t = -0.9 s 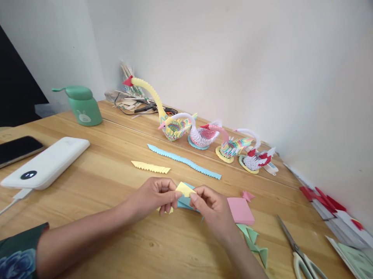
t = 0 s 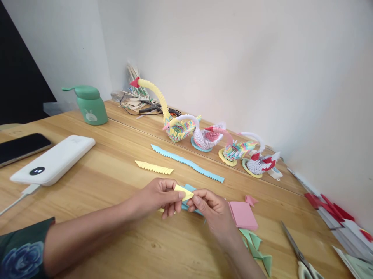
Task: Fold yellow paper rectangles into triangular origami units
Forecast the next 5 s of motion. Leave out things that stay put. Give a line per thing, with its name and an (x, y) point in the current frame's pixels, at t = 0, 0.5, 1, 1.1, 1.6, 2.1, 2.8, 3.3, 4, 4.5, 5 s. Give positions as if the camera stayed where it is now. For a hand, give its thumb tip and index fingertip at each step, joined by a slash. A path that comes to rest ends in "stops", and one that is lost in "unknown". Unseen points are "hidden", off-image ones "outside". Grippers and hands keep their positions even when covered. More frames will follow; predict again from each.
small folded yellow paper: (184, 193) (184, 193) (184, 195) (183, 191) (183, 201) (184, 197) (184, 195) (186, 194) (192, 193) (188, 195) (190, 192)
left hand: (189, 194)/(179, 202) (188, 195)/(178, 202) (189, 195)/(178, 203) (189, 193)/(177, 202) (188, 204)/(177, 209) (187, 197)/(180, 210) (189, 198)/(181, 203) (190, 198)/(180, 204) (188, 202)/(179, 208) (191, 200)/(178, 205) (186, 194)/(182, 204)
right hand: (193, 196)/(189, 200) (192, 196)/(189, 202) (194, 196)/(193, 203) (196, 195)/(194, 194) (191, 204)/(188, 211) (191, 200)/(193, 204) (196, 192)/(193, 185) (193, 195)/(195, 205) (193, 195)/(196, 208) (194, 194)/(196, 209) (193, 191)/(191, 201)

